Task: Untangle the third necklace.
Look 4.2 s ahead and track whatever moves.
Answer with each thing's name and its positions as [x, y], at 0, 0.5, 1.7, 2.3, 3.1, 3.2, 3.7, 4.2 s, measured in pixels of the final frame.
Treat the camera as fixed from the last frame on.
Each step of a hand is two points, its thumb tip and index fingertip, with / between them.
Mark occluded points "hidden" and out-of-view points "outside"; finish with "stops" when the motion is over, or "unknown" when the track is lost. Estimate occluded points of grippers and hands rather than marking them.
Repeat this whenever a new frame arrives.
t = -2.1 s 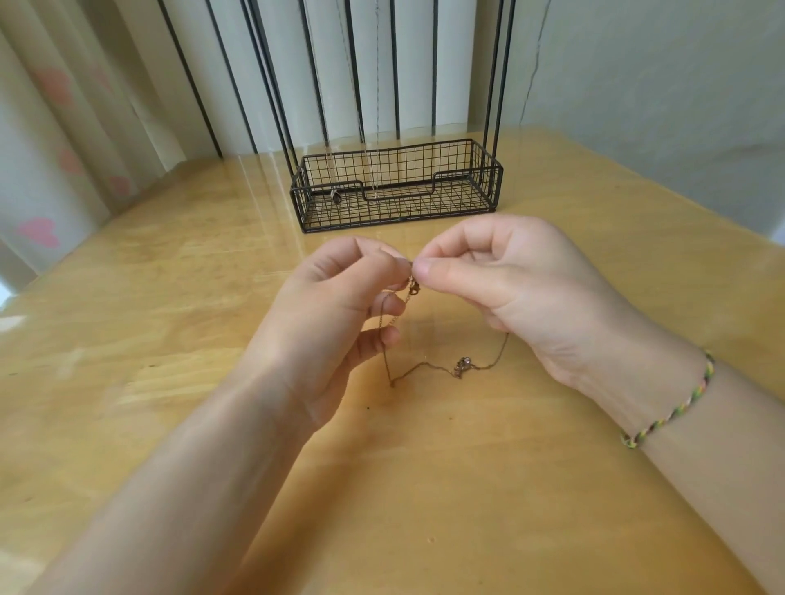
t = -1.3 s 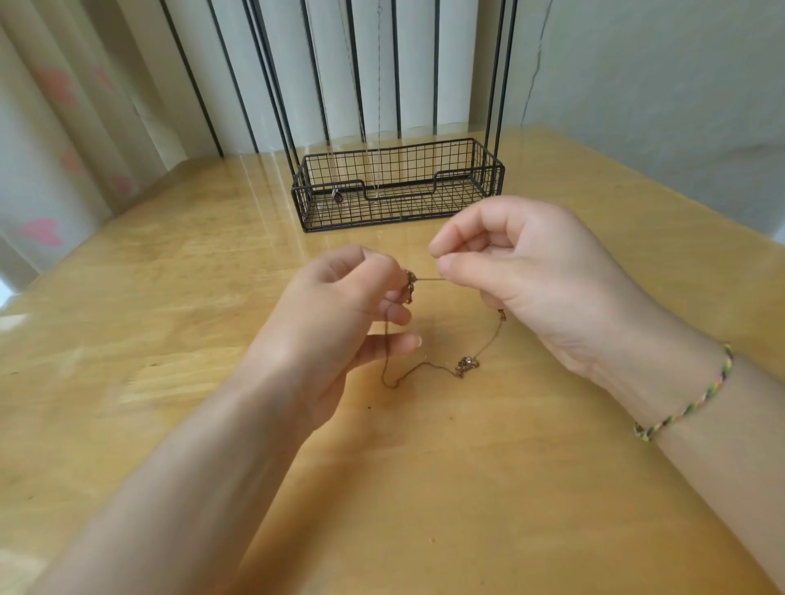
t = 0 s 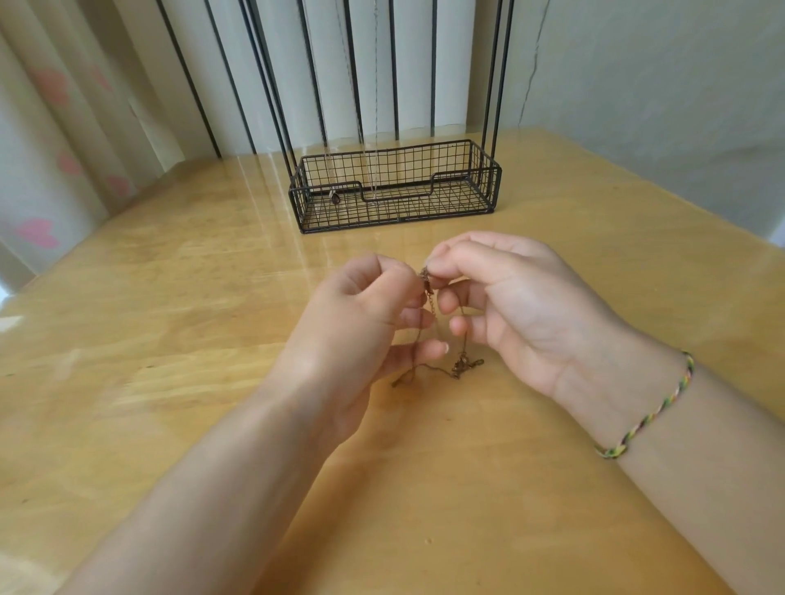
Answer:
thin gold chain necklace with charms: [438, 334] [434, 334] [427, 365] [424, 363] [427, 364] [425, 364] [427, 363] [424, 333]
left hand: [422, 277]/[427, 284] [434, 279]/[424, 280] [411, 268]/[388, 242] [408, 266]/[389, 240] [409, 260]/[392, 227] [407, 259]/[393, 228] [418, 282]/[404, 234] [414, 276]/[414, 248]
right hand: [422, 272]/[425, 267] [424, 273]/[427, 272] [411, 282]/[423, 278] [414, 290]/[414, 288] [418, 272]/[428, 271] [411, 269]/[424, 275] [424, 268]/[426, 275] [425, 269]/[431, 270]

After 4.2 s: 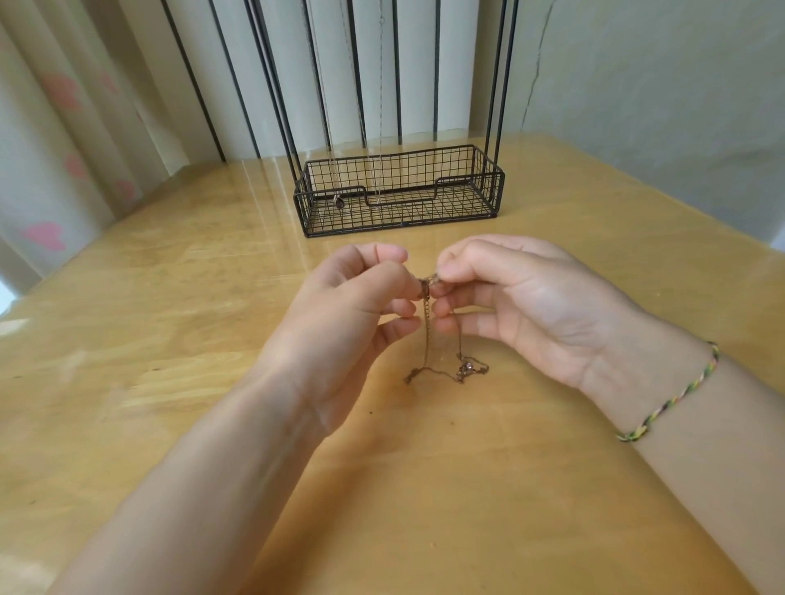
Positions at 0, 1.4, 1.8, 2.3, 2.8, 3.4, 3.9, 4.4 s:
thin gold chain necklace with charms: [428, 337] [450, 330] [444, 326] [434, 337] [436, 332] [434, 333] [426, 332] [411, 338]
left hand: [419, 281]/[419, 253] [450, 249]/[451, 209] [432, 251]/[417, 225] [426, 267]/[438, 264] [433, 272]/[427, 244] [430, 272]/[442, 258] [429, 270]/[431, 263] [428, 276]/[431, 276]
right hand: [429, 274]/[436, 275] [450, 259]/[461, 266] [439, 256]/[446, 257] [436, 260]/[442, 274] [433, 258]/[439, 276] [447, 256]/[447, 266] [450, 253]/[457, 266] [447, 246]/[454, 260]

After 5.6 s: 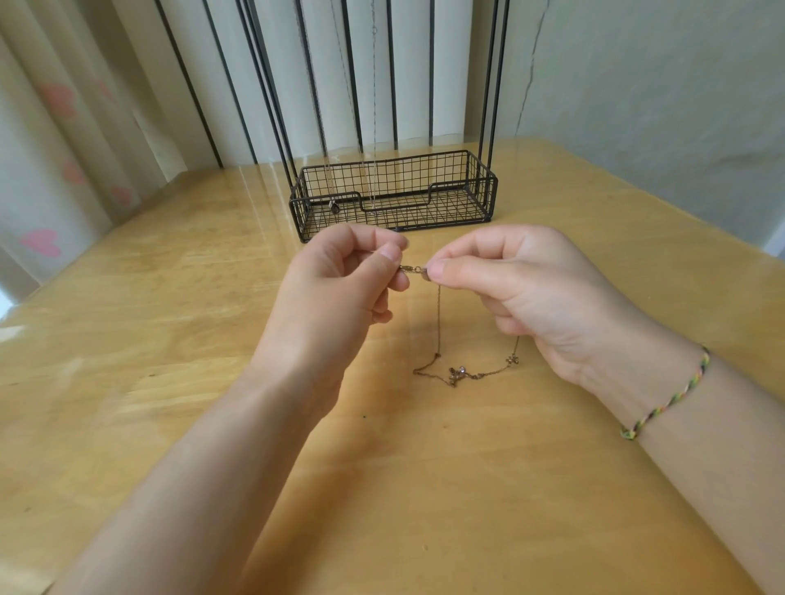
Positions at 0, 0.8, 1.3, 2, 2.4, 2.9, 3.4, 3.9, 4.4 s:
thin gold chain necklace with charms: [439, 331] [444, 332] [437, 331] [426, 343] [419, 332] [432, 340] [433, 337] [423, 336] [433, 337]
left hand: [396, 246]/[410, 243] [413, 273]/[411, 262] [429, 265]/[426, 284] [413, 288]/[398, 292] [403, 276]/[398, 273] [423, 292]/[406, 295] [406, 289]/[392, 287] [407, 281]/[393, 279] [421, 287]/[402, 286]
right hand: [424, 268]/[424, 271] [431, 262]/[430, 276] [426, 257]/[426, 269] [414, 281]/[410, 292] [415, 269]/[415, 275] [411, 274]/[415, 286] [414, 274]/[418, 291] [409, 279]/[415, 287] [421, 275]/[421, 288]

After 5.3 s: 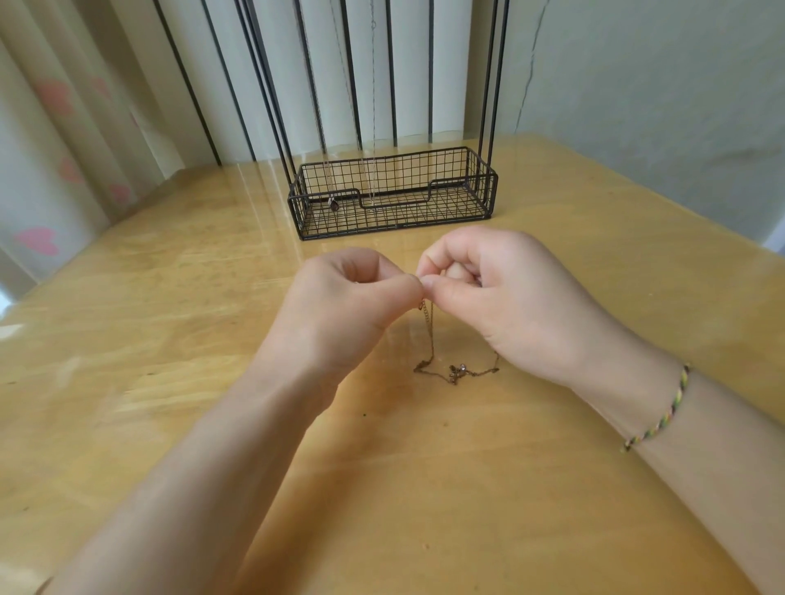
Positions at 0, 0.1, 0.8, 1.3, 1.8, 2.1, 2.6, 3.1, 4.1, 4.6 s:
thin gold chain necklace with charms: [432, 340] [429, 341] [426, 333] [432, 331] [428, 329] [435, 328] [437, 329] [435, 324] [412, 320] [438, 296]
left hand: [433, 293]/[415, 305] [423, 293]/[411, 301] [408, 294]/[401, 287] [405, 293]/[398, 286] [398, 293]/[387, 296] [399, 297]/[394, 274] [436, 287]/[443, 280] [402, 255]/[400, 248] [374, 222]/[379, 227] [382, 209]/[384, 200]
right hand: [413, 278]/[414, 291] [410, 282]/[411, 295] [412, 267]/[414, 279] [426, 263]/[435, 279] [431, 252]/[434, 263] [428, 255]/[427, 264] [431, 246]/[425, 257] [428, 245]/[419, 260] [412, 272]/[415, 267] [412, 271]/[405, 269]

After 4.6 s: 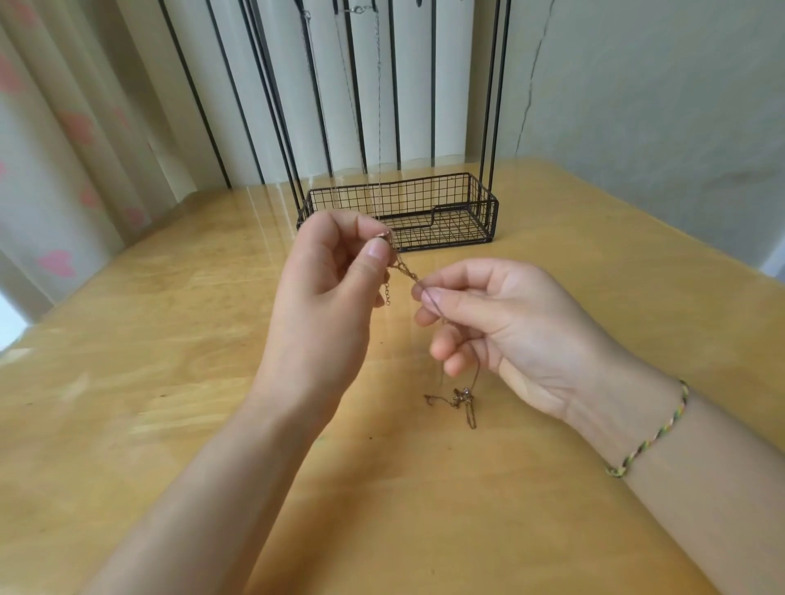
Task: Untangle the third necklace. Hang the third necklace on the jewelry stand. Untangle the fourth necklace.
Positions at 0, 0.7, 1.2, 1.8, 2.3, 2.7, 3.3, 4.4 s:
thin gold chain necklace with charms: [442, 324] [414, 317] [430, 261] [533, 255] [426, 206] [493, 265] [503, 348] [496, 367]
left hand: [388, 242]/[390, 234] [372, 242]/[374, 232] [419, 140]/[421, 118] outside [434, 34]/outside [412, 58]/[420, 45] [407, 277]/[408, 254] [426, 290]/[422, 276]
right hand: [416, 299]/[410, 297] [451, 267]/[449, 277] [433, 190]/[419, 195] [472, 88]/[456, 117] [430, 64]/[419, 78] [415, 123]/[415, 114] [438, 269]/[438, 267] [429, 292]/[432, 293]

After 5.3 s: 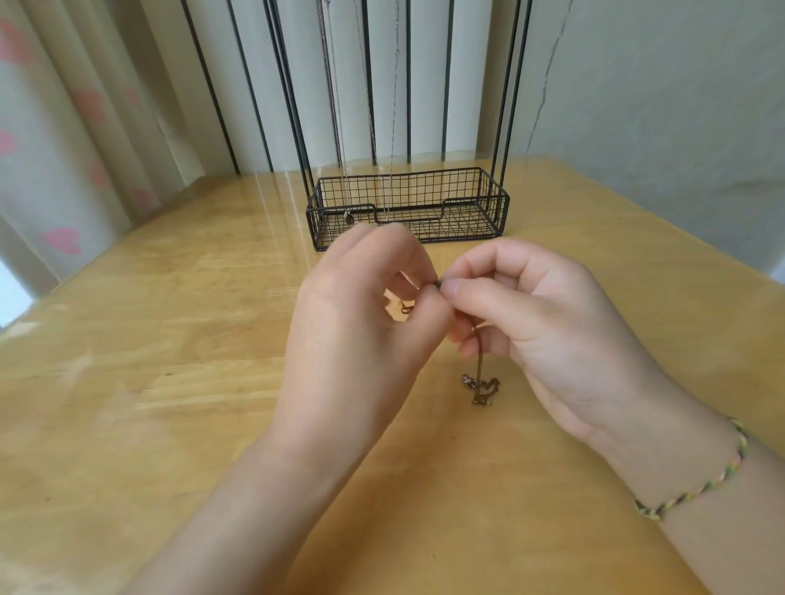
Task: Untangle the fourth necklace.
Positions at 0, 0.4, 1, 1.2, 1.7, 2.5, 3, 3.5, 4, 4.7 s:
thin gold chain necklace with charms: [478, 353] [493, 366] [446, 348] [443, 350] [445, 356] [449, 348] [471, 342] [480, 346] [438, 337] [444, 351]
left hand: [443, 286]/[432, 287] [432, 279]/[438, 283] [441, 278]/[441, 291] [439, 286]/[438, 298] [441, 304]/[441, 311] [441, 289]/[431, 318] [431, 294]/[435, 296] [437, 299]/[446, 323] [430, 311]/[423, 321] [429, 303]/[428, 322]
right hand: [437, 290]/[440, 294] [446, 285]/[439, 289] [441, 281]/[434, 278] [446, 283]/[436, 280] [447, 296]/[443, 297] [430, 298]/[431, 286] [460, 271]/[448, 265] [446, 293]/[443, 289] [449, 300]/[445, 298] [442, 301]/[435, 300]

